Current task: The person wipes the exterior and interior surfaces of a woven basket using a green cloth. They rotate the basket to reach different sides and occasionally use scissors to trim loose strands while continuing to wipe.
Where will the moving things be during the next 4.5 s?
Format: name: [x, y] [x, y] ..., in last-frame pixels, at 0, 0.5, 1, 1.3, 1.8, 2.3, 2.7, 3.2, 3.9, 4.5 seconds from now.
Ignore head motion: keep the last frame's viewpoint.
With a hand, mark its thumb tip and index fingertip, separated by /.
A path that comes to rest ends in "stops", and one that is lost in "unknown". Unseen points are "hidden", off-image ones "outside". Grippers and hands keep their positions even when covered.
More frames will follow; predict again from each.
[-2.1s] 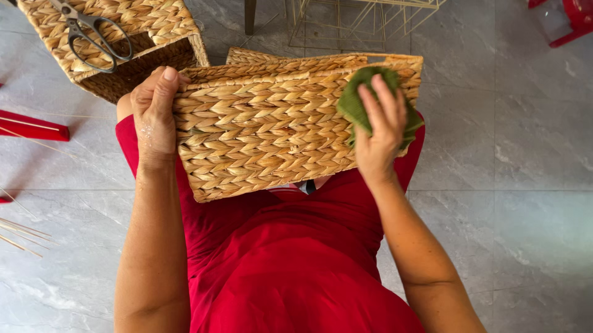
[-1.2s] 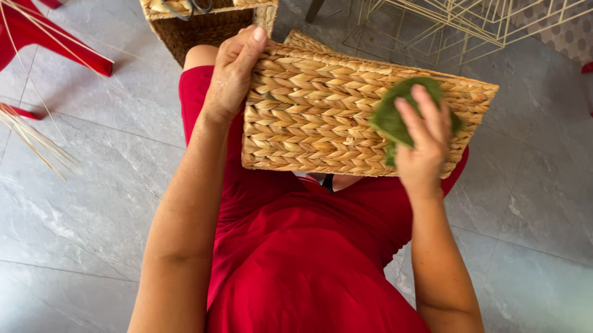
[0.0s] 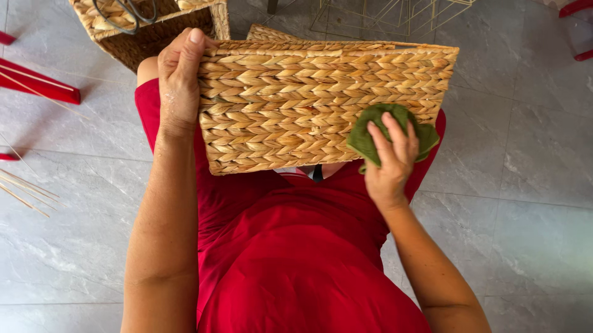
large rectangular woven basket: [320, 106] [331, 91] [322, 97] [323, 92] [323, 96] [326, 102] stops
green cloth: [391, 135] [262, 144] [414, 114] [323, 118] [379, 91] [323, 90] [286, 86] [284, 90] [299, 130] [434, 132]
left hand: [195, 35]/[216, 56] [195, 24]/[216, 44] [195, 24]/[214, 42] [191, 26]/[212, 45] [194, 23]/[212, 42] [190, 22]/[216, 41] [147, 16]/[214, 42] [155, 17]/[218, 45] [183, 23]/[222, 43] [181, 42]/[209, 30]
right hand: [364, 139]/[371, 121] [248, 174]/[221, 159] [400, 116]/[408, 99] [290, 134]/[278, 112] [366, 97]/[358, 86] [285, 109]/[277, 80] [271, 107]/[242, 86] [258, 118]/[232, 83] [274, 152]/[254, 134] [428, 140]/[432, 121]

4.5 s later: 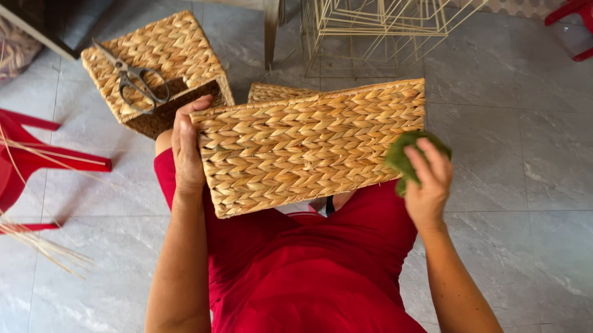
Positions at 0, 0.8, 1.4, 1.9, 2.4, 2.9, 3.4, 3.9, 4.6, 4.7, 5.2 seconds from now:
large rectangular woven basket: [310, 146] [309, 114] [295, 119] [305, 119] [298, 116] [305, 115] [299, 116] [311, 117] [303, 119] [301, 123] [321, 120]
green cloth: [415, 157] [462, 130] [414, 83] [230, 103] [399, 89] [215, 142] [367, 116] [240, 168] [319, 158] [305, 157] [324, 141]
left hand: [183, 119]/[205, 105] [164, 50]/[203, 58] [171, 72]/[197, 57] [164, 68]/[191, 52] [169, 69]/[192, 54] [170, 70]/[193, 56] [172, 71]/[194, 56] [179, 74]/[201, 60] [133, 152]/[119, 154] [119, 149]/[103, 147] [179, 95]/[156, 86]
right hand: [412, 165]/[410, 148] [476, 127]/[477, 109] [424, 90]/[438, 66] [226, 139]/[191, 124] [406, 104]/[420, 77] [219, 174]/[185, 166] [368, 130]/[364, 111] [249, 204]/[227, 203] [346, 163]/[352, 143] [320, 187]/[324, 154] [412, 129]/[422, 116]

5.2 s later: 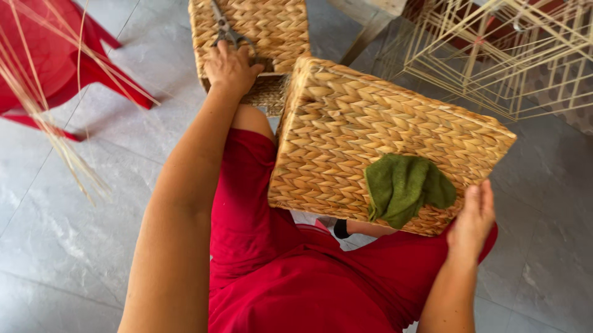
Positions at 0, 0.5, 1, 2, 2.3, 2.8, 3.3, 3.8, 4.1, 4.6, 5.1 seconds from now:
green cloth: [406, 188] [406, 188] [406, 188] [406, 188] [406, 188] [406, 188] [406, 188] [406, 188] [406, 188] [406, 188] [418, 175]
metal scissors: [226, 32] [223, 13] [277, 16] [386, 123] [376, 141] [369, 165] [354, 150] [349, 149] [349, 165] [224, 70] [217, 46]
left hand: [262, 71]/[244, 55] [239, 42]/[233, 42] [270, 61]/[273, 68] [361, 207]/[353, 194] [359, 215]/[361, 198] [323, 105]/[333, 100] [327, 101]/[325, 98] [328, 71]/[327, 70] [285, 66]/[282, 47] [211, 69]/[230, 65] [225, 44]/[223, 33]
right hand: [474, 188]/[486, 178] [457, 183]/[482, 173] [461, 196]/[487, 184] [383, 189]/[385, 147] [368, 180]/[375, 148] [365, 202]/[381, 163] [351, 179]/[367, 147] [349, 177]/[364, 147] [348, 190]/[368, 159] [357, 185]/[376, 163] [378, 182]/[414, 153]

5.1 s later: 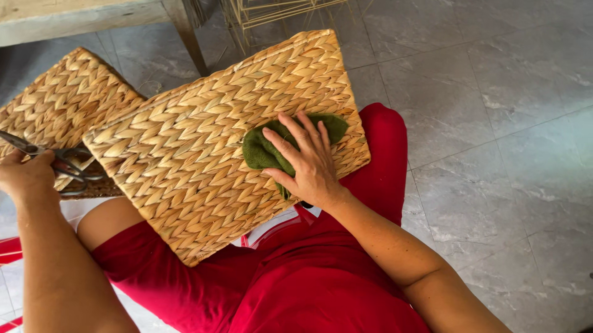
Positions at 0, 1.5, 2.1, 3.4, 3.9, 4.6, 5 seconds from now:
large rectangular woven basket: [236, 146] [243, 132] [235, 137] [247, 143] [232, 138] [222, 143] [225, 144]
green cloth: [289, 143] [223, 117] [176, 152] [342, 111] [159, 165] [238, 114] [247, 154]
metal scissors: [48, 155] [32, 167] stops
left hand: [51, 150]/[39, 141] [92, 104]/[109, 105] [93, 112]/[113, 111] [86, 125]/[105, 118] [78, 122]/[102, 114] stops
right hand: [265, 174]/[267, 132] [211, 119]/[193, 114] [168, 180]/[139, 165] [339, 108]/[351, 75] [143, 177]/[113, 172] [240, 128]/[224, 117] [258, 167]/[238, 168]

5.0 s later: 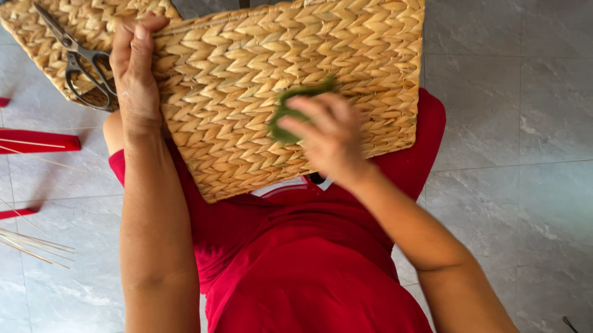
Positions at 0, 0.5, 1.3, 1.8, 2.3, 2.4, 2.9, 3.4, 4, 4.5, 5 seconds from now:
large rectangular woven basket: [289, 93] [291, 94] [289, 95] [298, 95] [294, 96] [293, 97] [277, 100] [311, 88] [282, 95] [300, 86] [294, 90]
green cloth: [301, 111] [297, 129] [378, 129] [257, 181] [315, 151] [260, 172] [395, 118] [275, 145] [358, 105] [202, 142] [310, 84]
left hand: [141, 31]/[161, 27] [141, 29]/[158, 24] [140, 40]/[148, 38] [142, 46]/[153, 47] unknown
right hand: [306, 129]/[288, 124] [289, 155]/[274, 144] [371, 149]/[357, 136] [257, 201]/[245, 196] [311, 169]/[296, 159] [260, 189]/[245, 181] [390, 136]/[373, 123] [267, 156]/[242, 145] [359, 124]/[342, 103] [217, 159]/[191, 150] [298, 112]/[289, 87]

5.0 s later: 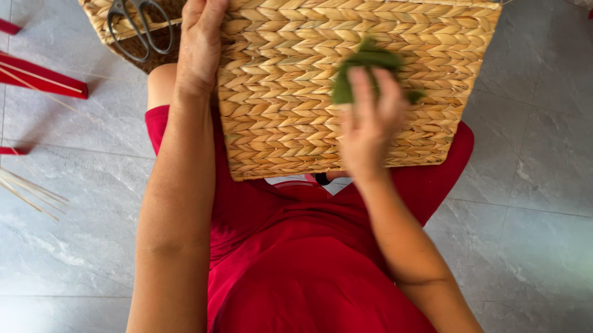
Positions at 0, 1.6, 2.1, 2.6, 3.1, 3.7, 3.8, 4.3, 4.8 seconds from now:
large rectangular woven basket: [350, 81] [335, 79] [375, 117] [334, 125] [370, 137] [368, 164] [359, 150] [333, 143] [339, 108]
green cloth: [371, 79] [436, 105] hidden hidden hidden hidden hidden [467, 149] [480, 140]
left hand: outside outside [277, 38]/[299, 32] [205, 70]/[200, 23] [247, 35]/[283, 72] [193, 167]/[187, 58] [200, 165]/[174, 41] [193, 110]/[168, 75] [185, 110]/[170, 48]
right hand: [348, 104]/[352, 76] [420, 131]/[421, 107] [438, 107]/[454, 77] unknown

